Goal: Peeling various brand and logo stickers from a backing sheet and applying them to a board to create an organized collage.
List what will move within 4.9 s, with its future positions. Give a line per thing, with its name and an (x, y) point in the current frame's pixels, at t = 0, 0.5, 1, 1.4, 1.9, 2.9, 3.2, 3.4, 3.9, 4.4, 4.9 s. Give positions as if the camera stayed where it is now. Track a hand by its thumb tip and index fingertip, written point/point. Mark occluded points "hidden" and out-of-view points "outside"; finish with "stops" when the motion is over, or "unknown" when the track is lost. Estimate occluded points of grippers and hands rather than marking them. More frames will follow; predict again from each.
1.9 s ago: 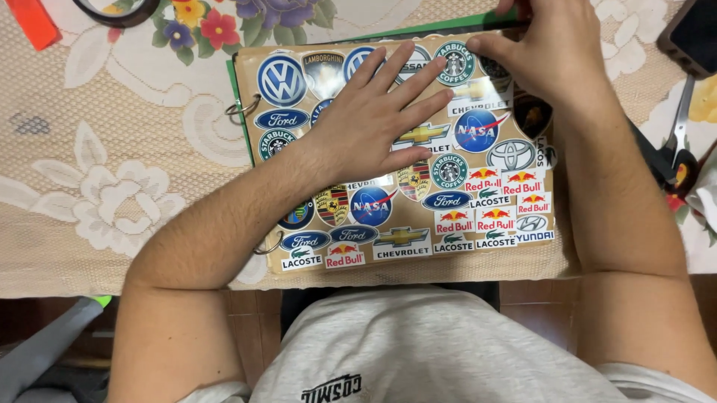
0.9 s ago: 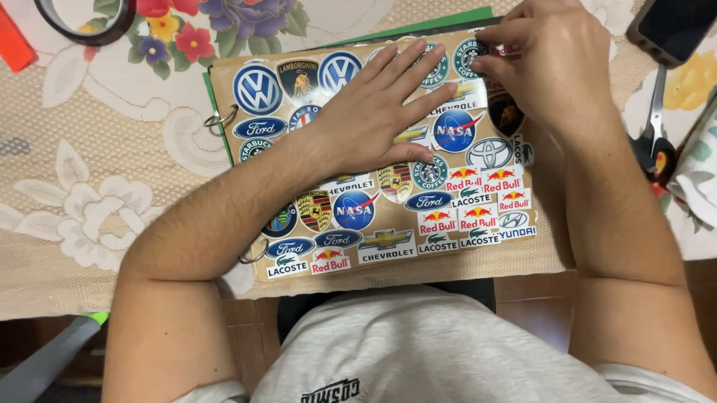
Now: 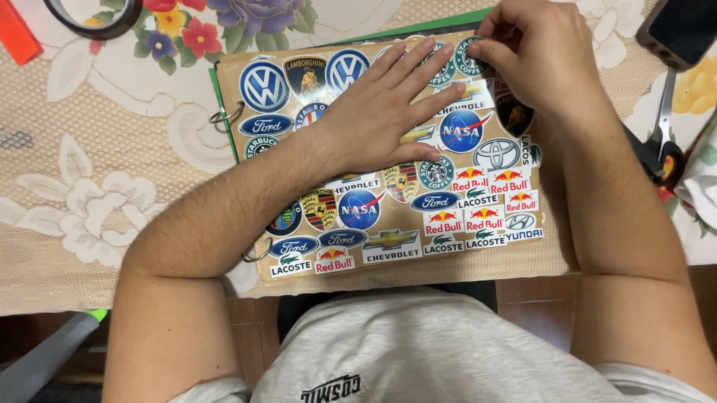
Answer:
white Red Bull sticker: hidden (517, 42) (514, 42) (509, 43) (532, 17) (507, 39) (514, 36) stops
left hand: (442, 161)/(465, 87) (444, 159)/(463, 72) (435, 123)/(444, 75) (474, 169)/(506, 95) (483, 173)/(510, 93) (482, 171)/(508, 95) (486, 168)/(514, 89) (480, 169)/(516, 93) (477, 171)/(513, 98) stops
right hand: (471, 44)/(486, 42) (525, 26)/(553, 11) (518, 50)/(523, 28) (512, 50)/(517, 33) (545, 20)/(552, 17) (529, 53)/(511, 44) (537, 55)/(540, 38) (522, 73)/(529, 55) (524, 69)/(538, 70) (515, 59)/(528, 52) (509, 61)/(524, 51)

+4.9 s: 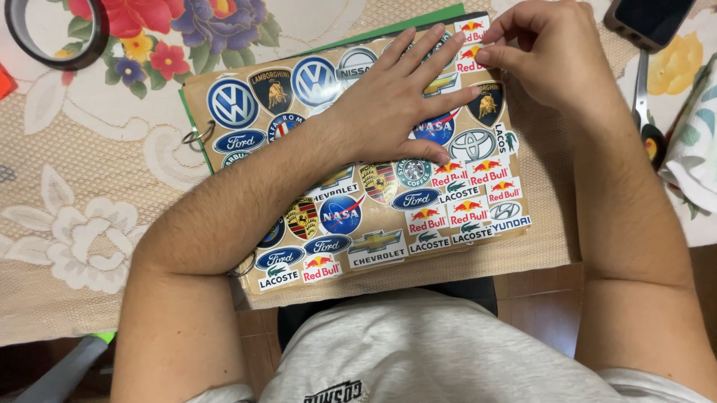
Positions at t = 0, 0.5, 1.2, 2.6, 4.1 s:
left hand: (450, 165)/(480, 91) (448, 169)/(481, 91) (170, 92)/(194, 43) (276, 167)/(264, 101) (269, 126)/(307, 85)
right hand: (475, 54)/(488, 43) (483, 60)/(513, 30) (475, 55)/(490, 50) (287, 117)/(300, 110) (342, 114)/(356, 111)

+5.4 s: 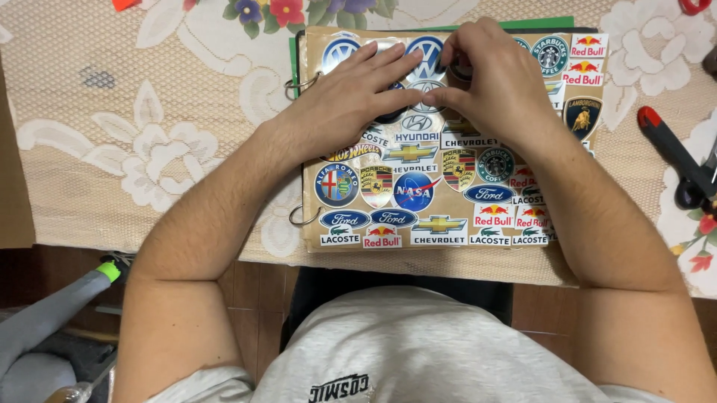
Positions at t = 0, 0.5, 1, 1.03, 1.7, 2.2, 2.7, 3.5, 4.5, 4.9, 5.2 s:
Chevrolet bowtie sticker: (552, 93) (552, 93) (535, 97) (534, 97) (522, 94) (527, 98) (503, 92) (486, 88) (479, 93) stops
left hand: (373, 102)/(421, 92) (385, 96)/(422, 74) (487, 144)/(536, 34) (495, 146)/(548, 36) (513, 139)/(553, 25) (512, 140)/(555, 22) (458, 32)/(460, 10) (435, 92)/(443, 77) (427, 88)/(444, 85) (443, 107)/(450, 97) (441, 108)/(451, 97)
right hand: (427, 100)/(448, 66) (589, 24)/outside (536, 101)/(548, 75) (529, 106)/(542, 78) (518, 101)/(542, 83) (525, 90)/(543, 89) (491, 91)/(506, 83) (474, 88)/(487, 79) (465, 90)/(482, 81) (509, 52)/(531, 44) (493, 101)/(470, 89)

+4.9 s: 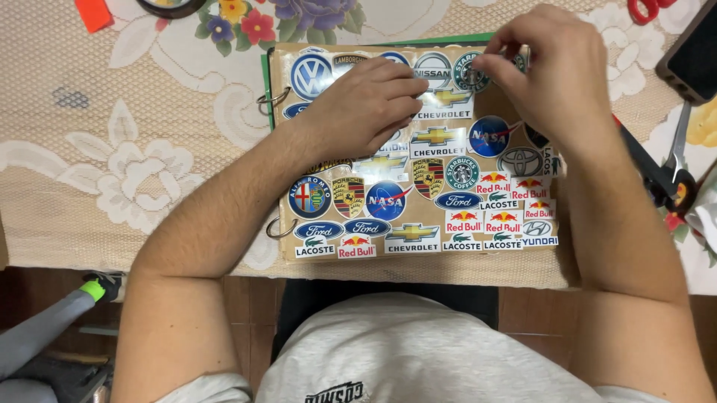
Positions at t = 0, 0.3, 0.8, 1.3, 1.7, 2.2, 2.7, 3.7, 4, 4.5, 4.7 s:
round blue NASA sticker: (490, 137) (490, 137) (490, 137) (490, 137) (490, 137) (491, 142) (496, 104) stops
left hand: (410, 119)/(417, 109) (409, 120)/(418, 109) (407, 119)/(419, 108) (411, 115)/(433, 84) (456, 167)/(502, 66) (461, 171)/(493, 82) (464, 162)/(483, 81) (461, 163)/(487, 96) (459, 163)/(488, 101) stops
right hand: (470, 66)/(490, 58) (458, 112)/(436, 101) (446, 114)/(427, 102) (575, 69)/(560, 54) (510, 128)/(520, 105) (494, 131)/(507, 131) (497, 94)/(511, 85) (490, 94)/(502, 82) (580, 55)/(580, 73) (498, 123)/(498, 105) (506, 113)/(505, 98)

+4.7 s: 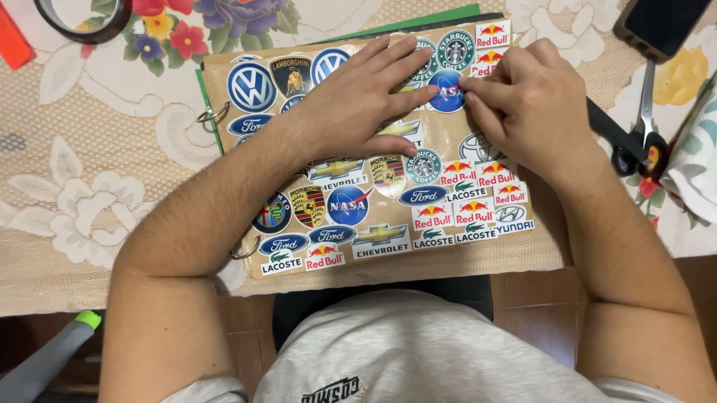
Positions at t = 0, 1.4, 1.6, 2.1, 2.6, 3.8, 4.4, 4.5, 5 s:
black Lamborghini shield sticker: hidden (498, 108) (498, 114) (492, 99) (493, 96) (486, 99) (492, 101) (502, 88) (501, 99)
left hand: (415, 158)/(439, 88) (475, 161)/(493, 63) (484, 155)/(496, 58) (478, 158)/(494, 33) (478, 159)/(493, 34) (480, 156)/(495, 40) (482, 155)/(499, 41) (481, 155)/(498, 42) (477, 153)/(513, 70)
right hand: (460, 98)/(457, 82) (495, 116)/(507, 91) (500, 105)/(509, 101) (490, 92)/(498, 77) (496, 84)/(502, 79) (485, 96)/(532, 53) (489, 113)/(513, 88) (490, 104)/(512, 93) (489, 113)/(517, 124)

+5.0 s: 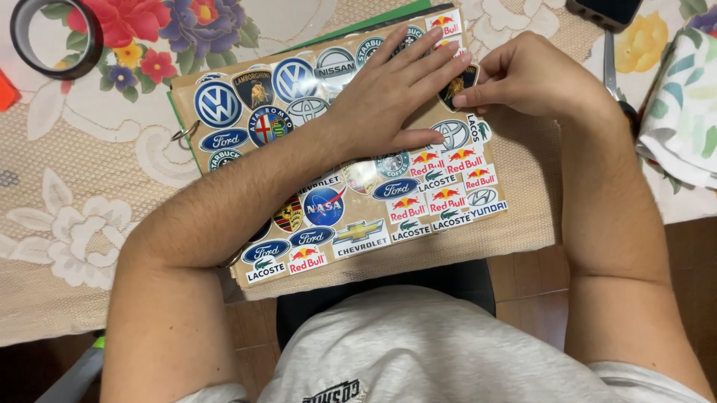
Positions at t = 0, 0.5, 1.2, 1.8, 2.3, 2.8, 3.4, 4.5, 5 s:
black Lamborghini shield sticker: (458, 87) (452, 88) (451, 88) (450, 90) (448, 87) (452, 81) (420, 97) stops
Lacoste crocodile sticker: hidden hidden hidden hidden hidden (276, 156) (276, 156) (278, 156) (217, 143)
left hand: (445, 143)/(465, 58) (444, 147)/(450, 38) (444, 146)/(454, 40) (446, 141)/(450, 69) (441, 150)/(457, 57) (154, 90)/(159, 87) (266, 207)/(239, 109) (266, 203)/(238, 106) (219, 153)/(184, 118)
right hand: (453, 102)/(481, 110) (456, 75)/(476, 104) (453, 75)/(481, 105) (451, 76)/(487, 95) (448, 74)/(482, 81) (467, 81)/(466, 79) (278, 161)/(267, 136) (279, 147)/(291, 145) (230, 135)/(235, 131)

